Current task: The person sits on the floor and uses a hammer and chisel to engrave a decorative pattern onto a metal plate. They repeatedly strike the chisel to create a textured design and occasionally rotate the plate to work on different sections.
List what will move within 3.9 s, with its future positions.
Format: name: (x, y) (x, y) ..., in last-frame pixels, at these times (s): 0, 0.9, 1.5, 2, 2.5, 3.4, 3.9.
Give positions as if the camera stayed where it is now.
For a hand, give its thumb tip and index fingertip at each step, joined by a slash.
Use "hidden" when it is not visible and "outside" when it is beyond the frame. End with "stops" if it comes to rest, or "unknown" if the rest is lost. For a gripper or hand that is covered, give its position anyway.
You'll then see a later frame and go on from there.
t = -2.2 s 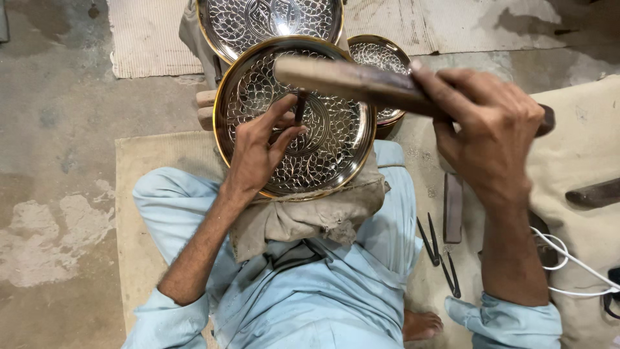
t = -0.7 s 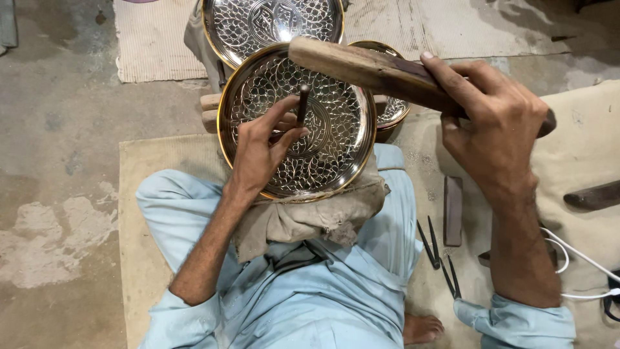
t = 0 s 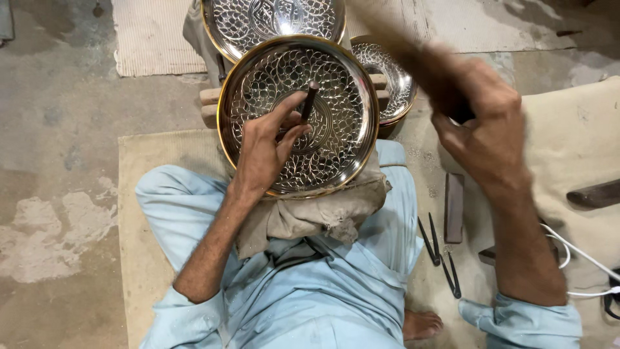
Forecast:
long wooden mallet stick: (426, 66) (406, 82) (431, 99) (432, 110) (411, 123) (408, 149) (404, 123)
small dark metal chisel: (308, 105) (300, 107) (304, 116) (308, 115) (347, 138) (348, 139) (320, 119)
left hand: (304, 129)/(305, 93) (304, 129)/(296, 96) (302, 132)/(301, 100) (306, 134)/(304, 101) (318, 142)/(353, 130) (317, 138)/(351, 130) (309, 137)/(323, 104)
right hand: (436, 105)/(435, 53) (441, 100)/(434, 59) (453, 99)/(427, 79) (460, 128)/(436, 93) (414, 163)/(439, 133) (413, 169)/(423, 159) (423, 156)/(428, 130)

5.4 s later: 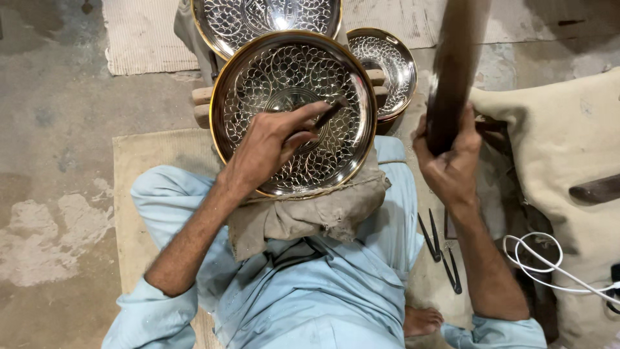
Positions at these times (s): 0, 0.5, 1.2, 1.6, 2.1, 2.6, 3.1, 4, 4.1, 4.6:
long wooden mallet stick: (453, 68) (456, 135) (408, 133) (400, 85) (407, 84) (422, 104) (492, 110) outside outside (387, 13)
small dark metal chisel: (326, 116) (340, 133) (315, 116) (298, 109) (305, 108) (312, 110) (241, 66) (263, 62) stops
left hand: (313, 135)/(327, 105) (313, 143)/(342, 125) (307, 130)/(325, 103) (297, 131)/(296, 98) (300, 131)/(301, 97) (297, 137)/(306, 100) (262, 95)/(233, 54) (276, 85)/(253, 44) stops
right hand: (417, 127)/(436, 99) (404, 155)/(413, 150) (410, 161)/(421, 143) (422, 130)/(436, 89) (419, 117)/(416, 71) (421, 122)/(414, 76) (392, 157)/(420, 134) (399, 40)/outside (394, 27)/outside (386, 25)/outside

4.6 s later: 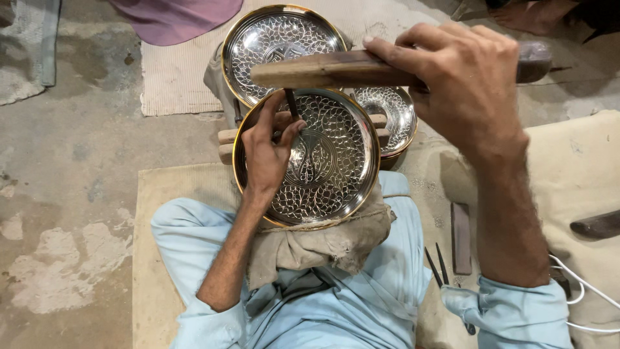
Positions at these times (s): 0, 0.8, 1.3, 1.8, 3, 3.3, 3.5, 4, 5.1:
long wooden mallet stick: (397, 68) (376, 54) (362, 52) (353, 43) (362, 47) (383, 62) (378, 47) (389, 55) (405, 80)
small dark metal chisel: (292, 105) (284, 103) (285, 104) (287, 104) (292, 104) (297, 102) (297, 103) (301, 105) (309, 108)
left hand: (299, 123)/(285, 90) (298, 123)/(274, 92) (301, 124)/(273, 93) (303, 124)/(279, 94) (307, 125)/(284, 95) (308, 126)/(288, 94) (308, 127)/(290, 94) (311, 128)/(295, 97) (313, 130)/(306, 98)
right hand: (396, 76)/(373, 48) (392, 52)/(371, 28) (389, 47)/(366, 18) (389, 59)/(365, 24) (395, 71)/(375, 33) (397, 70)/(379, 43) (403, 74)/(387, 33) (402, 76)/(386, 51) (429, 85)/(406, 53)

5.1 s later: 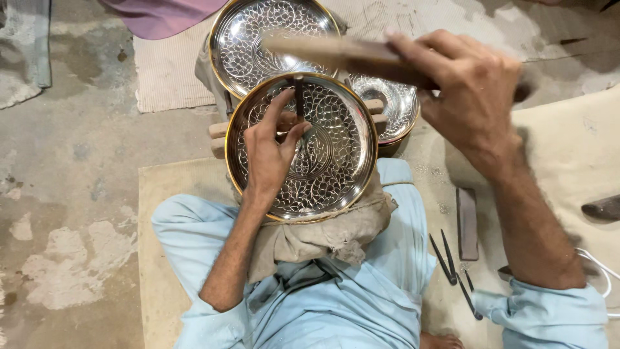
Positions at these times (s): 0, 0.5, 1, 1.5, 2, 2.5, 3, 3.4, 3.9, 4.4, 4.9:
long wooden mallet stick: (395, 64) (413, 95) (415, 112) (407, 117) (433, 89) (441, 103) (416, 127) (453, 105) (441, 115) (435, 128) (427, 102)
small dark metal chisel: (299, 100) (300, 101) (330, 92) (332, 95) (335, 97) (345, 105) (344, 109) (342, 110) (341, 109) (340, 107) (336, 105)
left hand: (305, 123)/(295, 89) (301, 114)/(299, 81) (321, 116)/(331, 79) (319, 120)/(332, 84) (320, 121)/(334, 89) (326, 128)/(347, 91) (323, 130)/(346, 96) (322, 130)/(345, 96) (321, 130)/(343, 95) (320, 130)/(341, 95) (319, 131)/(336, 93)
right hand: (422, 68)/(394, 35) (436, 112)/(419, 69) (424, 154)/(436, 119) (427, 156)/(427, 110) (440, 135)/(456, 84) (433, 150)/(443, 117) (426, 158)/(431, 124) (425, 151)/(440, 132) (425, 153)/(430, 130) (423, 152)/(430, 122) (419, 139)/(428, 110)

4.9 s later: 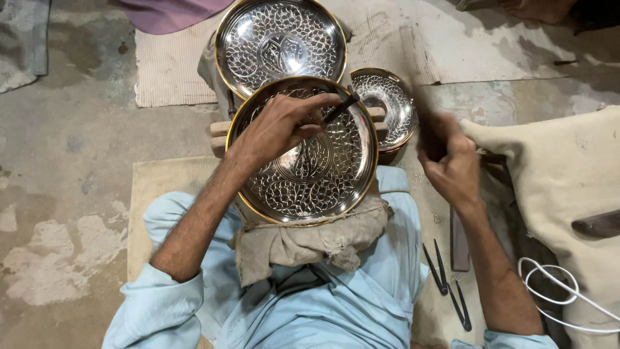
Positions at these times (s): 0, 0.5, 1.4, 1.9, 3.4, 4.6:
long wooden mallet stick: (426, 109) (459, 73) (396, 98) (396, 99) (376, 45) (393, 35)
small dark metal chisel: (339, 109) (338, 106) (334, 108) (332, 110) (295, 90) (298, 88)
left hand: (321, 133)/(339, 97) (322, 131)/(338, 96) (317, 130)/(334, 97) (318, 134)/(333, 100) (305, 113)/(292, 75) (307, 114)/(293, 79)
right hand: (418, 145)/(427, 116) (431, 132)/(459, 88) (432, 132)/(423, 93) (432, 130)/(421, 94) (422, 85)/(407, 32) (421, 64)/(411, 3)

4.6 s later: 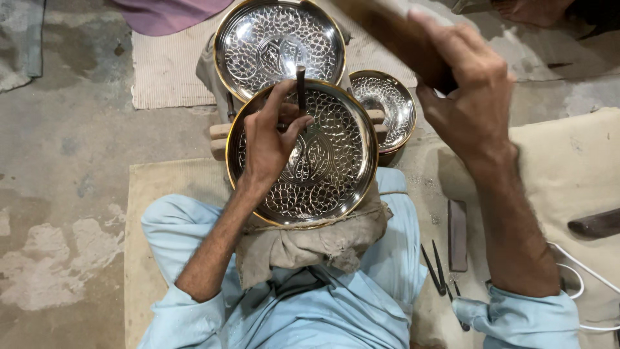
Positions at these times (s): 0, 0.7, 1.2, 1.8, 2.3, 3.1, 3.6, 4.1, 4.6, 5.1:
long wooden mallet stick: (402, 41) (419, 79) (434, 90) (407, 105) (422, 84) (402, 46) (431, 47) (426, 52) (414, 45) (404, 58)
small dark metal chisel: (301, 90) (331, 98) (336, 98) (334, 104) (304, 99) (311, 100) (330, 96) (327, 96) (310, 99) (303, 105)
left hand: (310, 117)/(296, 81) (317, 124)/(326, 85) (318, 122)/(335, 92) (316, 127)/(332, 94) (318, 117)/(302, 89) (324, 118)/(306, 89) (328, 117)/(330, 86) (323, 114)/(327, 88) (316, 118)/(305, 88) (314, 122)/(298, 97)
right hand: (429, 70)/(422, 10) (454, 114)/(443, 66) (431, 121)/(442, 81) (436, 133)/(435, 88) (454, 110)/(442, 65) (439, 65)/(428, 23) (460, 84)/(459, 29) (449, 85)/(450, 39) (447, 67)/(433, 33) (431, 59)/(414, 28)

